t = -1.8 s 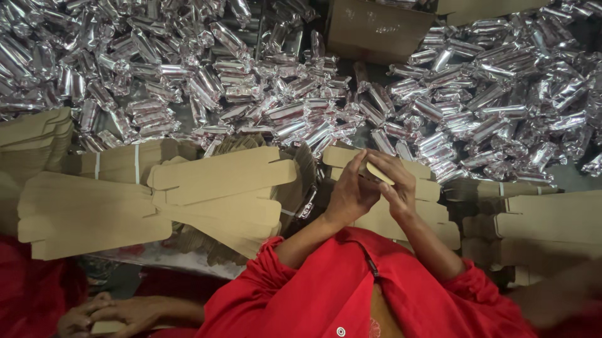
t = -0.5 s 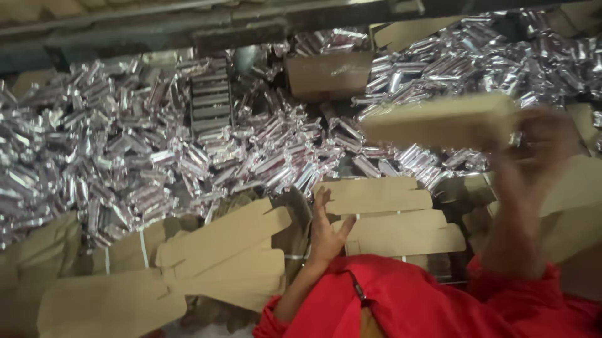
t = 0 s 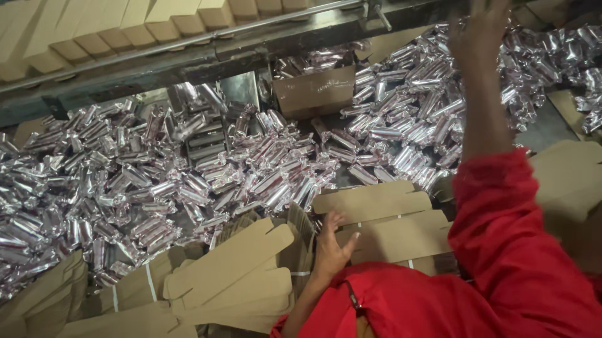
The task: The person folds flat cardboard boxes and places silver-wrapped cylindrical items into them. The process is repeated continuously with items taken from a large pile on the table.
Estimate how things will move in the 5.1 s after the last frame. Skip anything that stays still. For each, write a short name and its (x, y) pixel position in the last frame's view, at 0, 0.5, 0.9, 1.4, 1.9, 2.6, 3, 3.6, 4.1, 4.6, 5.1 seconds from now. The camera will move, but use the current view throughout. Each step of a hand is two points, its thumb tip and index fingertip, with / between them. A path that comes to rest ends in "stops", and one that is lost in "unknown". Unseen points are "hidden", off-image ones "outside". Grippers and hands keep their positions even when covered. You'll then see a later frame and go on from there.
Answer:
brown cardboard box: (397, 238) (397, 238) (397, 238) (394, 224) (390, 220) (332, 213) (337, 238) (322, 254) (332, 244) (285, 239) (281, 249)
left hand: (357, 234)/(334, 206) (368, 238)/(362, 214) (357, 239)/(352, 222) (335, 232)/(329, 221) (329, 232)/(322, 222) (345, 235)/(343, 220) (340, 245)/(342, 230) (365, 252)/(312, 213) (346, 245)/(309, 220) (328, 232)/(291, 218) (323, 231)/(288, 224)
right hand: (456, 22)/(473, 2) (375, 246)/(353, 210) (365, 230)/(349, 208) (376, 263)/(351, 222) (370, 259)/(350, 218) (349, 224)/(360, 170) (365, 229)/(355, 209) (354, 206)/(349, 208) (370, 187)/(357, 183) (329, 211)/(309, 176) (312, 231)/(296, 219)

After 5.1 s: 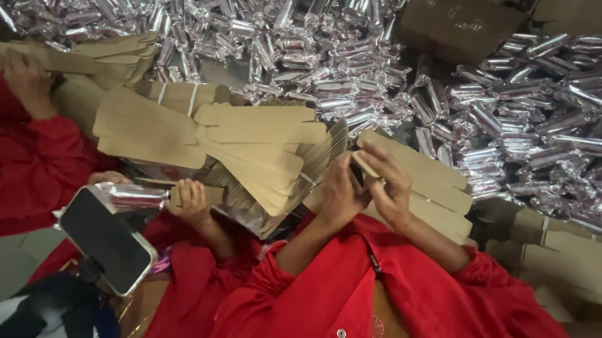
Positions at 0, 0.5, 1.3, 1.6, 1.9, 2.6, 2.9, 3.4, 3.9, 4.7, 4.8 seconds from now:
brown cardboard box: (364, 170) (355, 169) (362, 164) (416, 136) (386, 187) (387, 183) (385, 177) (389, 177) (387, 179) stops
left hand: (376, 182)/(352, 152) (365, 175)/(344, 147) (364, 171)/(354, 142) (410, 227)/(416, 198) (418, 211)/(403, 167) (398, 211)/(381, 168) (397, 206)/(381, 167) (398, 206)/(388, 167) (397, 205)/(384, 168) (394, 205)/(379, 164) (395, 204)/(380, 164)
right hand: (370, 175)/(366, 154) (358, 172)/(357, 158) (363, 176)/(365, 165) (489, 127)/(484, 121) (401, 159)/(390, 158) (456, 145)/(461, 132) (468, 140)/(470, 128) (473, 157)/(478, 138) (459, 141)/(479, 126) (458, 140)/(464, 131) (449, 144)/(454, 132)

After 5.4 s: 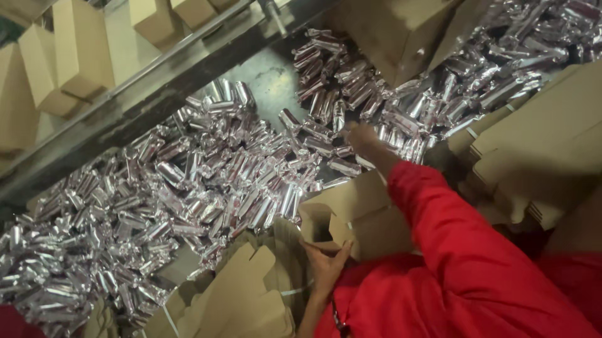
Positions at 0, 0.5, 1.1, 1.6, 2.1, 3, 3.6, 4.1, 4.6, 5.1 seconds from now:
brown cardboard box: (324, 226) (334, 218) (335, 219) (336, 232) (334, 223) (332, 238) (316, 245) (313, 245) (314, 243) (317, 240)
bunch of silver-wrapped cylinders: (356, 134) (374, 148) (370, 232) (319, 244) (327, 239) (335, 239) hidden hidden hidden hidden
left hand: (349, 244)/(314, 230) (360, 237)/(318, 213) (359, 242)/(320, 215) (364, 246)/(321, 221) (362, 247)/(318, 223) (352, 249)/(320, 241) (345, 243)/(303, 234) (343, 244)/(293, 235) (350, 242)/(303, 233) (346, 242)/(297, 232)
right hand: (349, 139)/(344, 132) (389, 158)/(392, 116) (347, 224)/(346, 207) (306, 235)/(320, 236) (329, 250)/(329, 244) (331, 234)/(318, 197) (317, 252)/(301, 241) (317, 247)/(302, 242) (320, 252)/(307, 247) (318, 251)/(316, 244)

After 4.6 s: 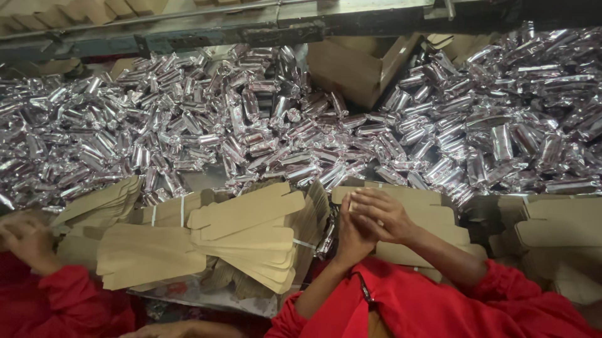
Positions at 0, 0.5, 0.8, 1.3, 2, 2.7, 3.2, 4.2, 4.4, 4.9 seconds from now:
brown cardboard box: (357, 208) (361, 207) (361, 205) (383, 190) hidden hidden hidden hidden hidden hidden
brown cardboard box: (404, 201) (404, 201) (404, 201) (404, 201) (404, 201) (392, 199) (375, 167) (359, 204) (370, 203) (391, 204)
left hand: (383, 229)/(352, 195) (380, 228)/(346, 193) (380, 228)/(348, 193) (373, 235)/(343, 201) (365, 240)/(355, 215) (356, 216)/(339, 199) (356, 220)/(338, 200) (336, 208)/(336, 198) (346, 212)/(347, 201) (401, 237)/(360, 193)
right hand: (361, 217)/(355, 206) (360, 215)/(363, 207) (361, 216)/(364, 208) (400, 181)/(405, 169) (337, 93)/(343, 58) (386, 218)/(383, 188) (385, 178)/(383, 175) (364, 210)/(358, 194) (374, 208)/(373, 183) (394, 203)/(397, 192)

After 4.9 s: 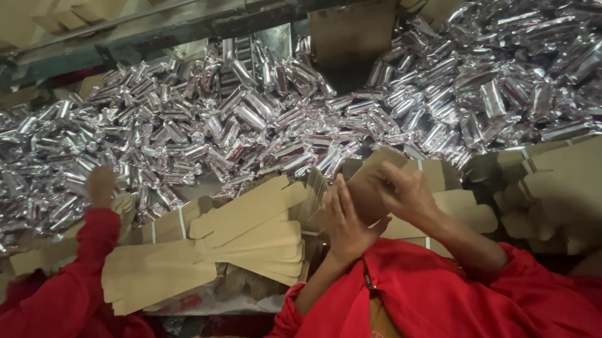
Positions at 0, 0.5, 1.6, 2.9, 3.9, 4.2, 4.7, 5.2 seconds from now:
brown cardboard box: (369, 188) (365, 188) (362, 189) (366, 176) (362, 198) (361, 200) (351, 190) (348, 186)
bunch of silver-wrapped cylinders: hidden hidden hidden hidden hidden hidden (315, 128) (351, 97)
left hand: (385, 217)/(339, 180) (377, 213)/(342, 180) (378, 216)/(353, 188) (376, 211)/(341, 170) (383, 223)/(366, 183) (382, 220)/(363, 188) (375, 209)/(357, 184) (372, 205)/(347, 175)
right hand: (375, 184)/(376, 173) (404, 172)/(415, 143) (381, 192)/(367, 166) (401, 159)/(404, 156) (376, 141)/(366, 132) (372, 148)/(368, 136) (322, 142)/(305, 125) (345, 104)/(355, 84)

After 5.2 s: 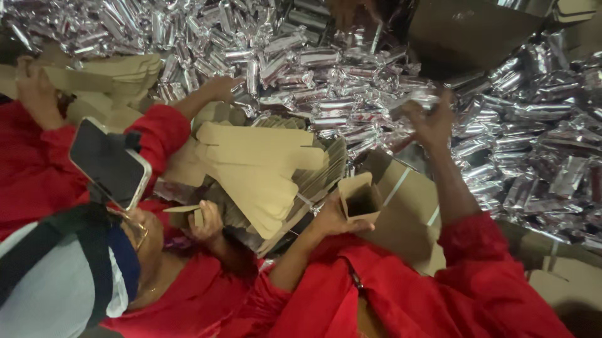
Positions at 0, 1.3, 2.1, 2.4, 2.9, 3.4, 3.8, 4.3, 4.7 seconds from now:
brown cardboard box: (359, 199) (359, 197) (379, 173) (382, 169) (371, 183) (374, 181) (372, 187) (363, 183) (449, 137)
bunch of silver-wrapped cylinders: (417, 105) (366, 201) hidden hidden hidden hidden hidden hidden hidden
left hand: (370, 227)/(364, 184) (369, 221)/(379, 171) (375, 204)/(366, 179) (379, 203)/(372, 182) (380, 203)/(351, 165) (381, 199)/(353, 160) (379, 204)/(354, 162) (376, 210)/(346, 167) (358, 211)/(332, 176)
right hand: (405, 108)/(429, 92) (365, 195)/(376, 194) (373, 202)/(370, 194) (390, 176)/(396, 147) (374, 183)/(369, 163) (369, 186)/(369, 160) (373, 182)/(369, 169) (364, 197)/(367, 188) (474, 163)/(507, 151)

